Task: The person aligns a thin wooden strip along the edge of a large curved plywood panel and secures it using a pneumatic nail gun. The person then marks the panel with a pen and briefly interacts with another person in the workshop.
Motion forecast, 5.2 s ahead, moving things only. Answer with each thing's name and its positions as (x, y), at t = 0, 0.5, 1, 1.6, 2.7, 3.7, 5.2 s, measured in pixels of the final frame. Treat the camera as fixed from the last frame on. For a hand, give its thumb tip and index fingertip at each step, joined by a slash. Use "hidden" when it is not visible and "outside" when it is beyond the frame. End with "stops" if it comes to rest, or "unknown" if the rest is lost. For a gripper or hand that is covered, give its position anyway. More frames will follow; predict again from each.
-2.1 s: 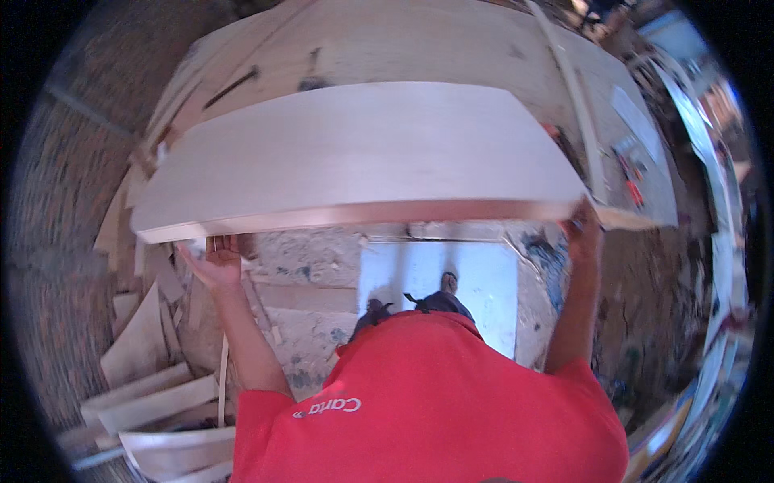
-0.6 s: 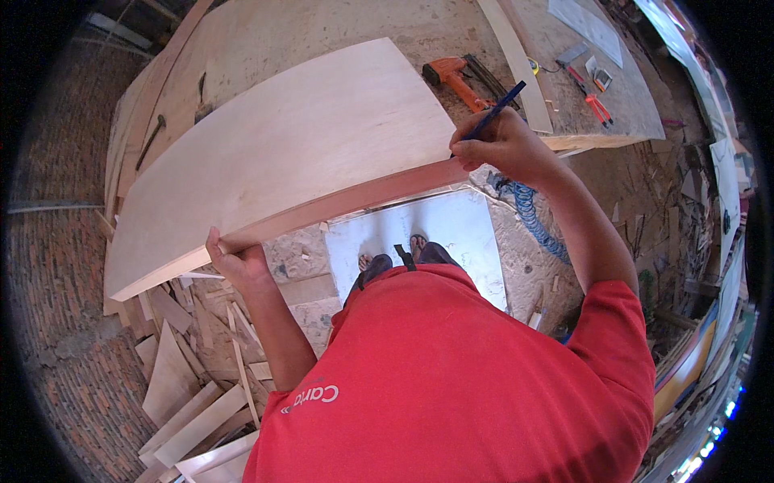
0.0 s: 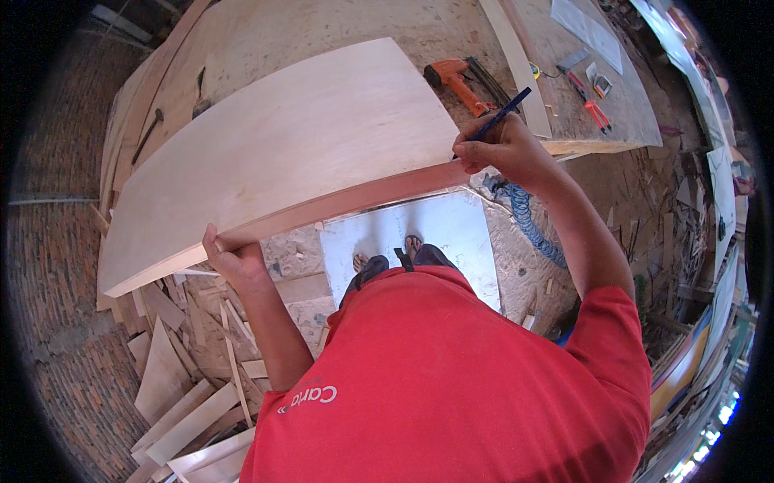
large curved plywood panel: (294, 151) (284, 163) (275, 174) (278, 173) (378, 302) (289, 139) (246, 91)
blue pen: (493, 122) (497, 141) (463, 176) hidden hidden (414, 328) (392, 107)
left hand: (210, 226)/(214, 216) (223, 246)/(236, 235) (260, 252)/(273, 234) (200, 278)/(210, 261) (269, 280)/(294, 268) (312, 272)/(324, 259) (176, 223)/(238, 194)
right hand: (457, 146)/(459, 147) (478, 142)/(472, 142) (435, 181)/(441, 185) (442, 161)/(449, 179) (484, 432)/(483, 418) (399, 316)/(408, 307) (333, 146)/(350, 143)

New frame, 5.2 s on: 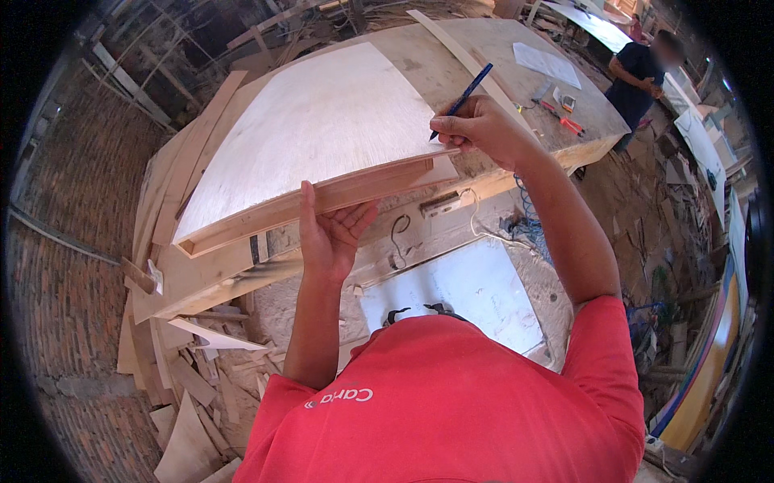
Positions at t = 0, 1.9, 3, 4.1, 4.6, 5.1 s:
large curved plywood panel: (321, 133) (321, 186) (304, 162) (301, 130) (305, 159) (313, 213)
blue pen: (462, 100) hidden (308, 197) (265, 199) (292, 185) (370, 183)
left hand: (300, 185)/(342, 185) (331, 281)/(346, 283) (315, 273)/(321, 256) (282, 259)/(300, 241) (306, 267)/(312, 250) (365, 284)/(365, 275)
right hand: (434, 123)/(437, 129) (475, 77)/(448, 70) (324, 221)/(330, 224) (282, 223)/(286, 227) (291, 198)/(294, 204) (363, 194)/(359, 197)

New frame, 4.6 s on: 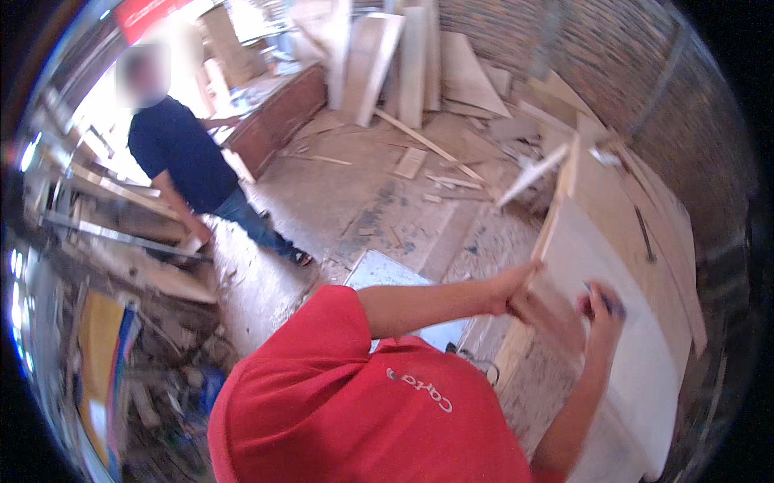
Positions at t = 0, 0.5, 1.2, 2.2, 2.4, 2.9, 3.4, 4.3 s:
large curved plywood panel: (611, 332) (566, 316) (557, 306) stops
blue pen: (603, 298) (545, 380) (529, 341) (512, 323) (511, 323) (510, 335) (511, 340) (542, 354)
left hand: (541, 262)/(546, 282) (485, 305)/(489, 314) (492, 298)/(488, 296) (492, 318)/(494, 318) (485, 325)/(487, 324) (478, 336)/(480, 337) (477, 340)/(479, 342) (395, 308)/(394, 305)
right hand: (595, 289)/(589, 289) (544, 367)/(544, 362) (523, 333)/(525, 322) (495, 319)/(505, 306) (488, 325)/(504, 308) (483, 342)/(505, 320) (483, 345)/(506, 323) (539, 344)/(539, 345)

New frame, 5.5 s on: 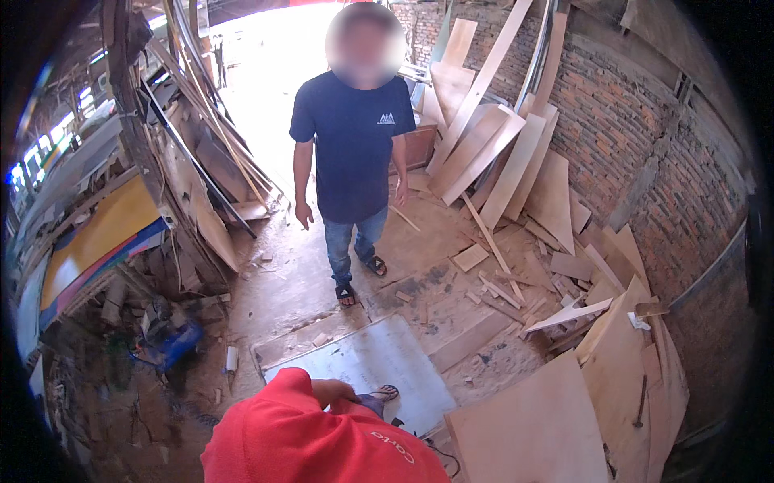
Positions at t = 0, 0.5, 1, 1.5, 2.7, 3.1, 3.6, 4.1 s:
left hand: (356, 404)/(359, 393) (346, 404)/(344, 401) (349, 405)/(343, 402) (344, 393)/(339, 390) (362, 395)/(354, 395) (361, 396)/(353, 395) (359, 400)/(353, 396) (354, 401)/(360, 395)

